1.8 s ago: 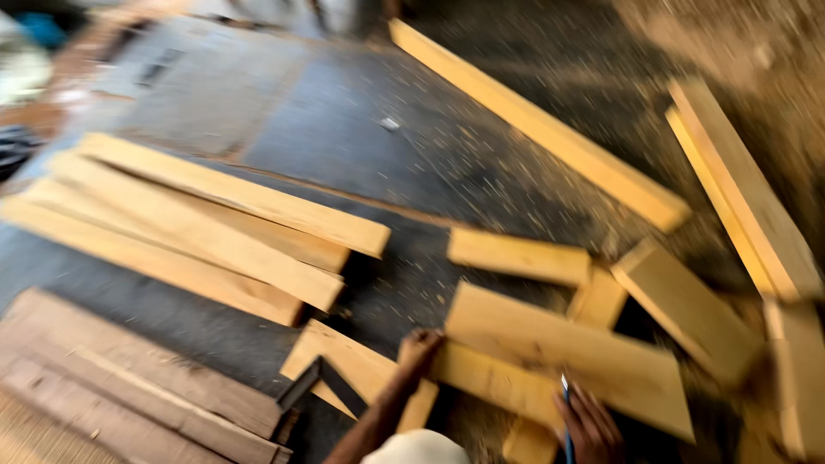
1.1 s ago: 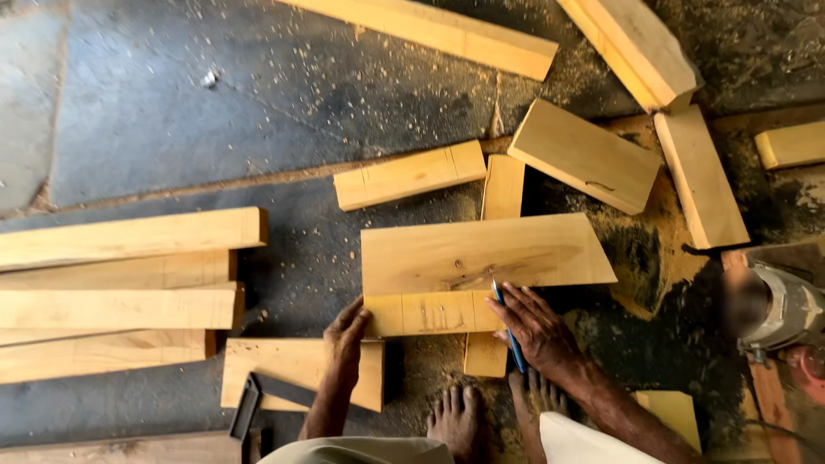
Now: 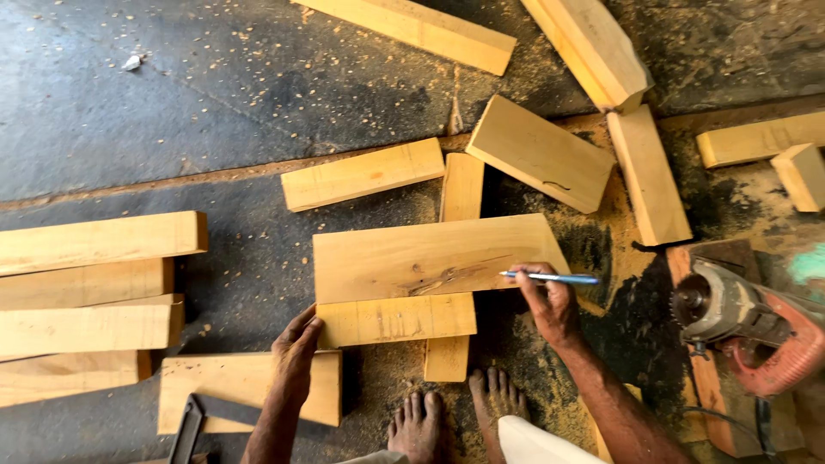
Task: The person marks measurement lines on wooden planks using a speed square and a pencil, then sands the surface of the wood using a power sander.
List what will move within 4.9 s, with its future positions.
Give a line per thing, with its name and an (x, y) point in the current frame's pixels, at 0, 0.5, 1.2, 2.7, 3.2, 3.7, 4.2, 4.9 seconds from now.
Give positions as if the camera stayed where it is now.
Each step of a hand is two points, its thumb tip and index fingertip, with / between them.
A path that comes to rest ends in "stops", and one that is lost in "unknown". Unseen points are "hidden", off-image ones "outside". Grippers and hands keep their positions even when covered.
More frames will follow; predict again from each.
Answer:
wide knotty plank with one angled end: (436, 259) (436, 259) (441, 257) (456, 233) (455, 235) (427, 269) (455, 233) (406, 247)
short yellow wood block with pencil lines: (396, 320) (394, 319) (395, 320) (395, 314) (402, 304) stops
blue pen: (552, 277) (615, 284) (504, 276) (534, 245) (518, 211) (526, 279) (593, 291) (533, 268)
left hand: (316, 321)/(317, 305) (315, 319)/(316, 304) (316, 323)/(316, 307) (316, 318)/(317, 305) (391, 262)/(378, 224) (465, 287)/(459, 250) (458, 241)/(446, 230) (385, 285)/(387, 305)
right hand: (523, 277)/(516, 275) (592, 263)/(586, 254) (508, 275)/(486, 250) (512, 254)/(522, 224) (498, 237)/(506, 196) (509, 288)/(516, 257) (548, 288)/(574, 261) (511, 261)/(524, 229)

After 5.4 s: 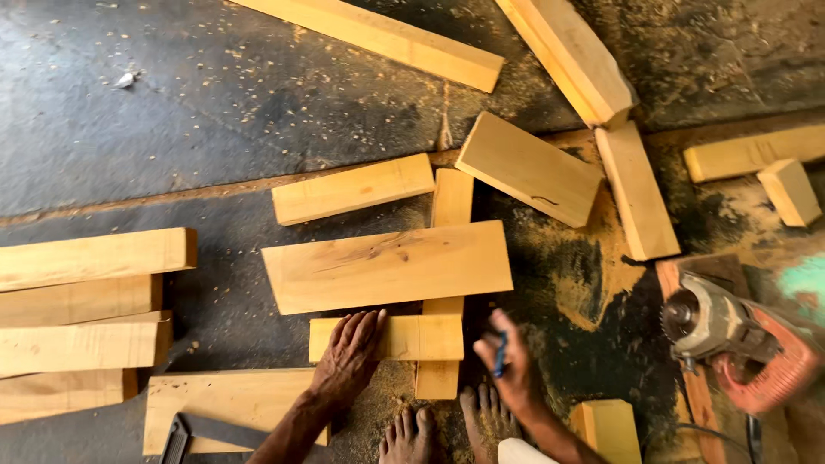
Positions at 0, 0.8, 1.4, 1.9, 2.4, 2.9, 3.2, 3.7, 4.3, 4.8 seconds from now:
short yellow wood block with pencil lines: (387, 338) (437, 314) (434, 316) (427, 315) (431, 317) (432, 316) (429, 315) (432, 311) (436, 310) (429, 312)
blue pen: (500, 354) (525, 321) (541, 308) (424, 260) (518, 250) (538, 292) (549, 288) (530, 308) stops
left hand: (377, 355)/(381, 311) (429, 340)/(428, 293) (423, 340)/(428, 298) (423, 338)/(428, 299) (423, 337)/(429, 297) (420, 336)/(429, 295) (421, 334)/(423, 291) (422, 333)/(427, 292) (426, 340)/(408, 284) (421, 333)/(420, 297)
right hand: (480, 348)/(498, 314) (503, 323)/(513, 282) (521, 302)/(525, 271) (407, 266)/(403, 264) (493, 252)/(491, 250) (517, 289)/(507, 283) (526, 279)/(519, 265) (509, 303)/(513, 282) stops

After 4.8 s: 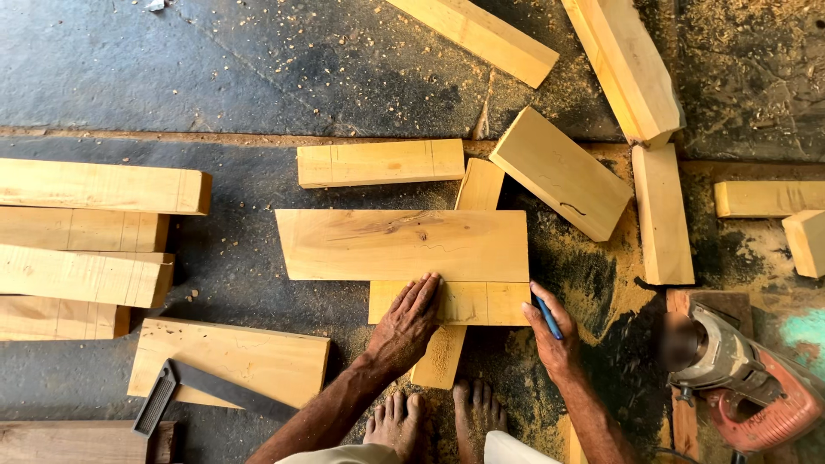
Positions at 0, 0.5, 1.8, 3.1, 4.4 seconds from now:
blue pen: (548, 317) (487, 278) (575, 274) (489, 275) (409, 265)
left hand: (432, 322)/(438, 286) (429, 320)/(439, 289) (435, 325)/(437, 288) (430, 332)/(443, 294) (437, 339)/(440, 312)
right hand: (529, 307)/(534, 287) (470, 278)/(464, 270) (553, 267)/(544, 264) (476, 279)/(464, 275) (395, 276)/(392, 269)

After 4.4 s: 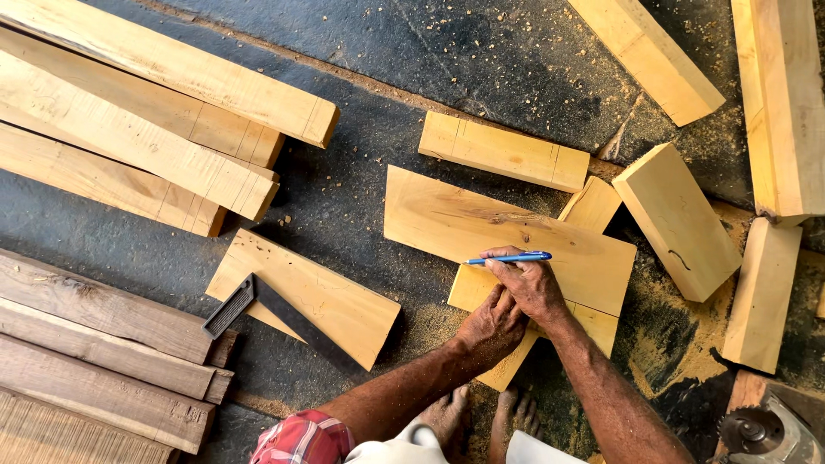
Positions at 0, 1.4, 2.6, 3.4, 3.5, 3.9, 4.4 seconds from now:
blue pen: (508, 259) (553, 277) (650, 325) (632, 318) (630, 318) (630, 317) (657, 367)
left hand: (507, 339)/(516, 313) (510, 334)/(522, 298) (496, 323)/(519, 292) (502, 324)/(522, 292) (502, 323)/(523, 292) (502, 324)/(524, 292) (492, 316)/(520, 291)
right hand: (492, 265)/(488, 257) (534, 280)/(529, 275) (629, 318)/(618, 315) (613, 314)/(603, 310) (612, 314)/(602, 310) (612, 314)/(602, 309) (646, 347)/(644, 329)

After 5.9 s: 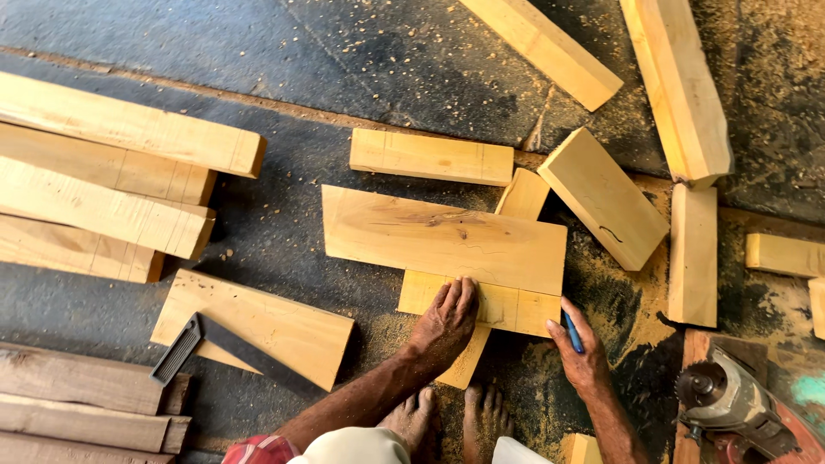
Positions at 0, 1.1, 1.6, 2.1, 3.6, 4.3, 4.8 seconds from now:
wide knotty plank with one angled end: (443, 240) (443, 240) (443, 240) (443, 238) (459, 249) stops
short yellow wood block with pencil lines: (480, 304) (477, 308) (387, 339) (383, 324) stops
blue pen: (572, 331) (571, 328) (515, 373) (572, 276) (572, 435) (598, 341) (598, 307)
left hand: (456, 325)/(471, 287) (455, 321)/(474, 290) (395, 367)/(384, 343) (446, 317)/(443, 305) (467, 277)/(479, 242) (329, 321)/(308, 282) (192, 368)/(167, 347)
right hand: (551, 325)/(560, 300) (551, 327)/(560, 301) (501, 375)/(501, 347) (551, 270)/(571, 256) (554, 432)/(578, 399) (572, 338)/(601, 310) (576, 297)/(605, 269)

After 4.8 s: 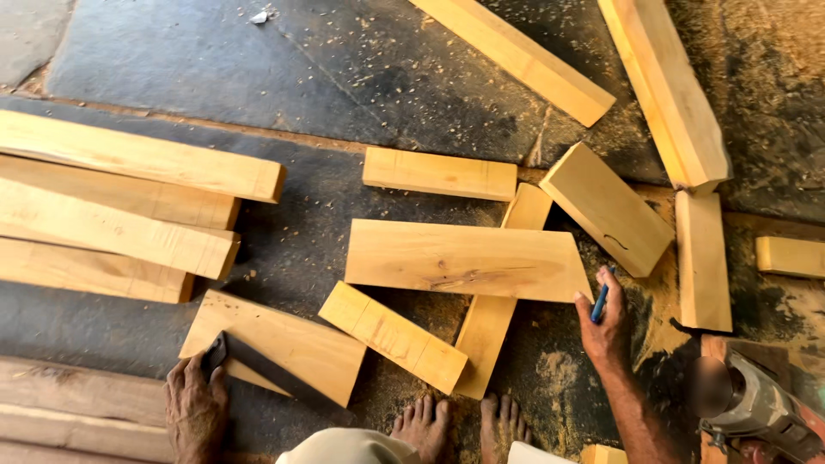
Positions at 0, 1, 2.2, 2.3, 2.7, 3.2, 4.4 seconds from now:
wide knotty plank with one angled end: (465, 260) (464, 255) (462, 257) (462, 257) (461, 259) (453, 286) (465, 274)
blue pen: (599, 303) (584, 289) (588, 278) (587, 279) (592, 279) (598, 335) (596, 301)
black try square: (239, 353) (236, 341) (248, 341) (248, 341) (248, 344) (270, 324) (270, 324)
left hand: (221, 368)/(199, 348) (219, 358)/(201, 346) (233, 361)/(211, 342) (231, 361)/(211, 342) (246, 343)/(220, 325) (427, 296)/(431, 244) (448, 252)/(437, 219)
right hand: (577, 294)/(603, 267) (562, 285)/(585, 259) (561, 275)/(581, 252) (562, 275)/(581, 252) (566, 279)/(582, 252) (567, 339)/(590, 312) (578, 296)/(593, 279)

